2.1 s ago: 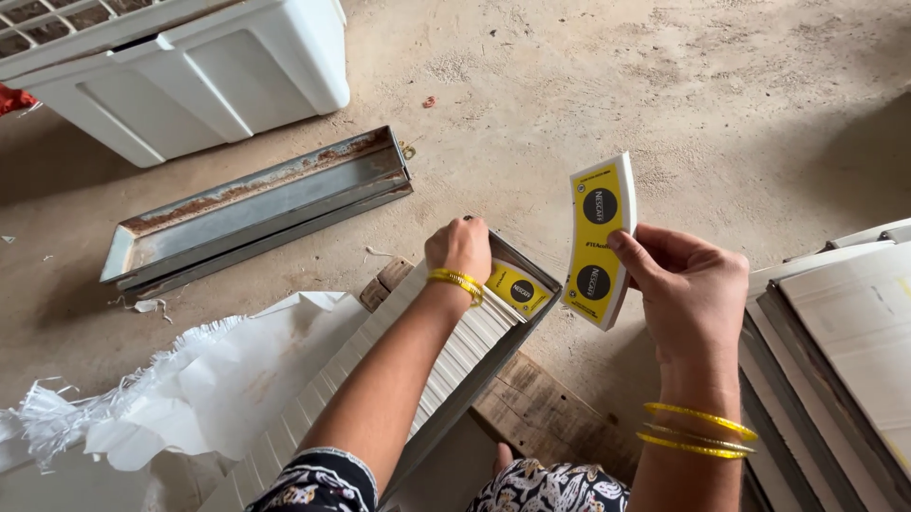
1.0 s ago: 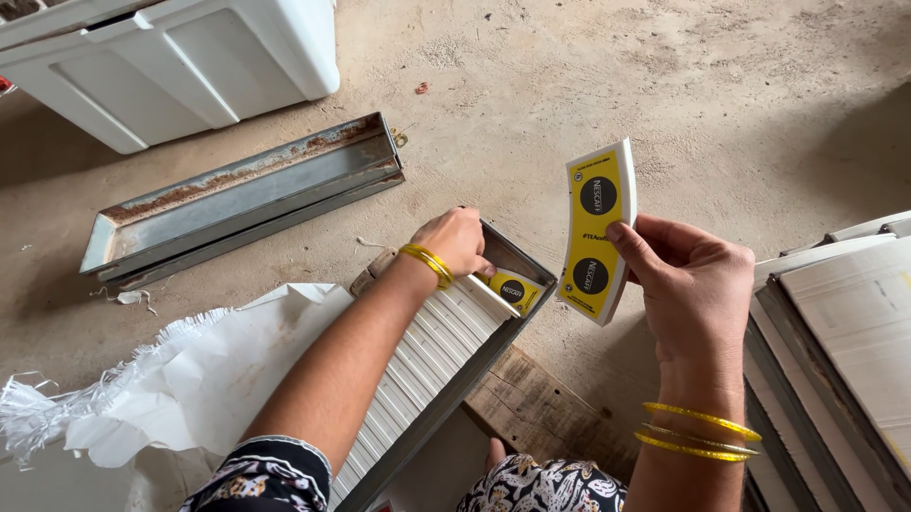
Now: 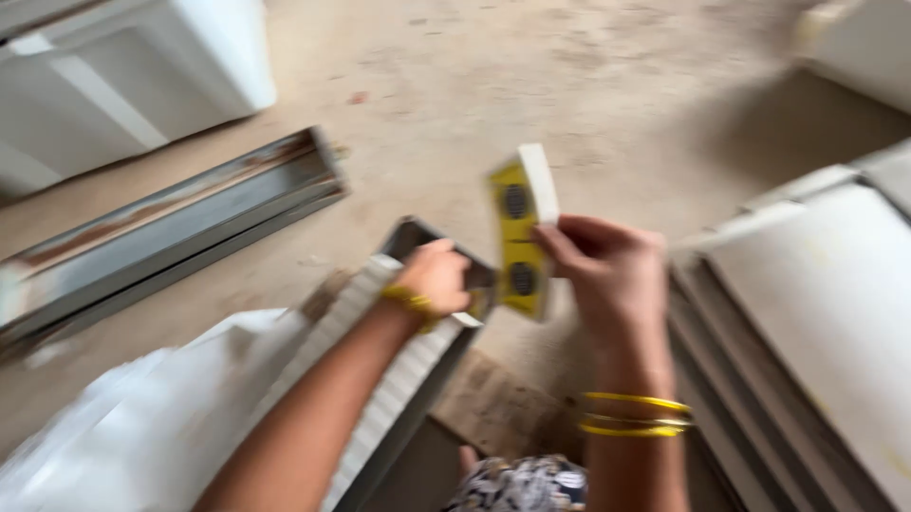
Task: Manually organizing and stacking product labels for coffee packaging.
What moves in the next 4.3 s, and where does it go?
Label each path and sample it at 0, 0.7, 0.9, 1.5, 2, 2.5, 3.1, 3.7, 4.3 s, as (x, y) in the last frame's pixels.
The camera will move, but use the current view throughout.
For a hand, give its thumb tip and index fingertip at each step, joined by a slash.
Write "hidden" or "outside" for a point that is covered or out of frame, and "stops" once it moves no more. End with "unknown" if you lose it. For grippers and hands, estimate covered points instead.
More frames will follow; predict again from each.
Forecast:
stack of yellow Nescafe labels: (522, 232) (480, 231) (465, 239) (431, 268) (399, 259) (391, 259) stops
single yellow Nescafe label: (478, 300) (478, 300) (478, 300) (478, 300) (478, 300) (478, 300) (466, 286) (463, 271) (450, 267)
left hand: (462, 298)/(451, 282) (465, 276)/(457, 271) (451, 263)/(436, 256) (403, 255)/(396, 263) (388, 271)/(374, 277) (388, 269)/(367, 283) stops
right hand: (534, 231)/(545, 219) (495, 235)/(502, 220) (473, 239)/(476, 225) (471, 242)/(467, 233) (464, 311)/(489, 295) (454, 322)/(459, 306) (465, 306)/(443, 284) (466, 276)/(477, 267) (454, 281)/(437, 255)

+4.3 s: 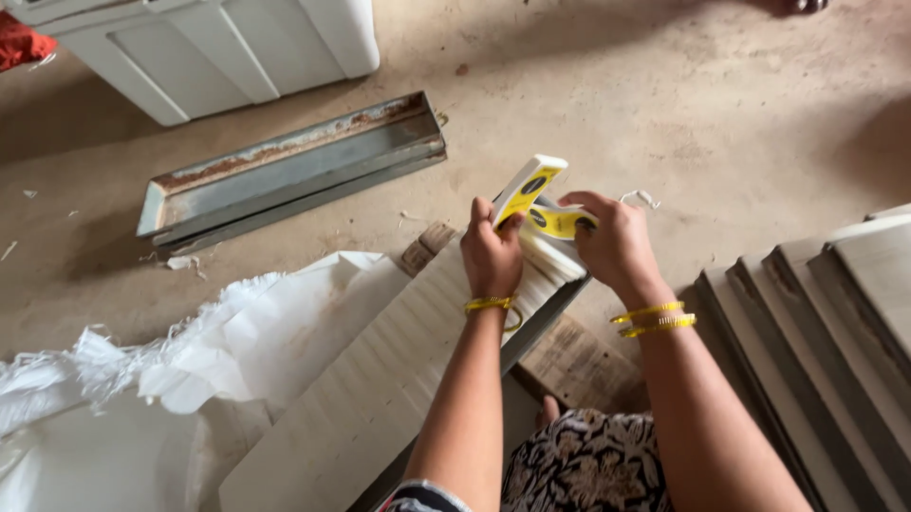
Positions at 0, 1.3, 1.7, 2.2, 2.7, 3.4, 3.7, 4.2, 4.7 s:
stack of yellow Nescafe labels: (521, 196) (513, 162) (541, 228) (536, 246) hidden hidden hidden hidden hidden
left hand: (521, 209)/(495, 215) (487, 163)/(489, 169) (517, 192)/(528, 206) (517, 203)/(516, 185) (576, 279)/(525, 226) (535, 232)/(482, 199) (532, 229)/(482, 200) (580, 273)/(566, 217) (573, 276)/(525, 210)
right hand: (577, 229)/(564, 202) (545, 251)/(538, 245) (590, 223)/(582, 217) (537, 233)/(531, 226) (560, 244)/(542, 228) (550, 248)/(516, 218) (536, 235)/(512, 214) (534, 243)/(509, 209) (533, 231)/(513, 207)

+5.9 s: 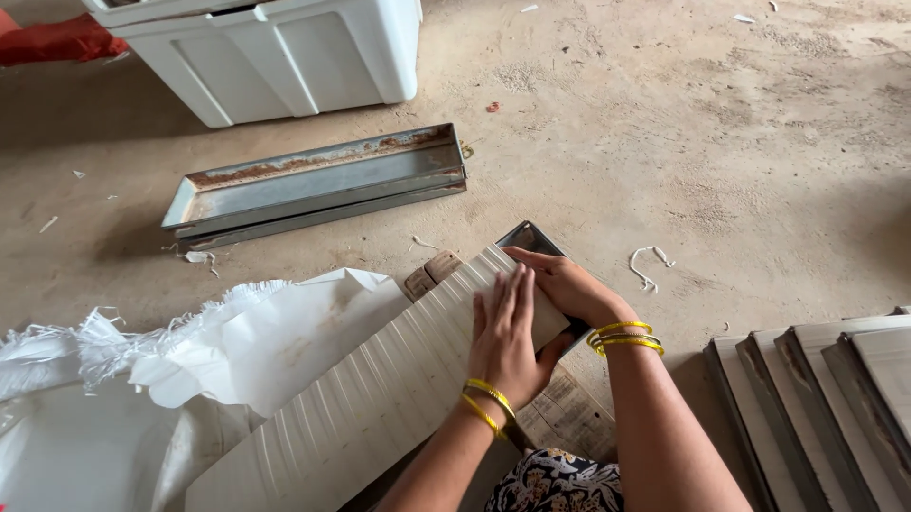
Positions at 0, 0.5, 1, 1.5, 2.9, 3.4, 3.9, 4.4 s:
left hand: (562, 326)/(516, 263) (561, 328)/(520, 253) (552, 316)/(491, 242) (550, 317)/(485, 245) unknown
right hand: (529, 272)/(506, 248) (530, 272)/(509, 252) (540, 277)/(515, 252) (543, 286)/(518, 261) outside unknown

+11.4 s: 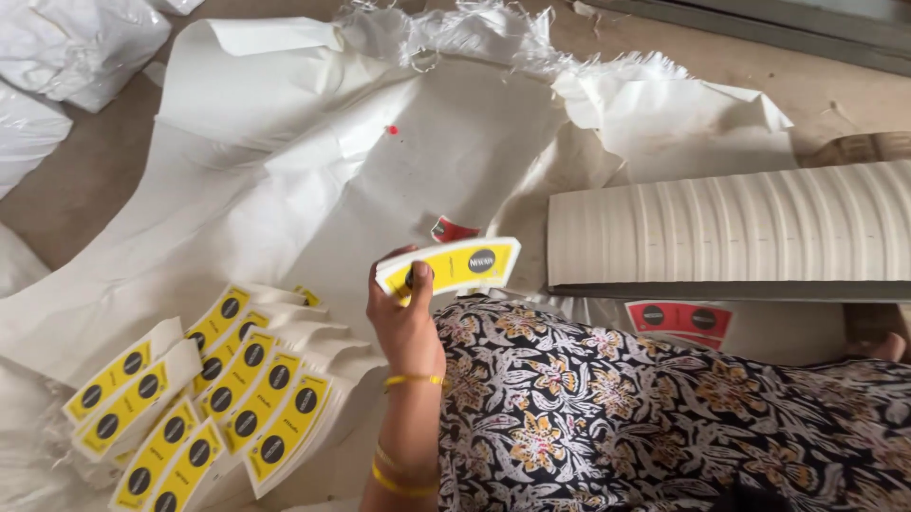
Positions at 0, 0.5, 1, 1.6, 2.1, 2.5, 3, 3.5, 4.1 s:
stack of yellow Nescafe labels: (448, 266) (458, 378) (462, 358) (503, 381) (510, 377) (479, 380) (461, 386) (526, 361) (896, 335)
left hand: (424, 262)/(410, 250) (435, 386)/(419, 376) (457, 381)/(459, 361) (426, 425)/(417, 362) (473, 384)/(474, 370) (447, 395)/(456, 375) (441, 389)/(449, 376) (464, 366)/(475, 350) (819, 285)/(860, 287)

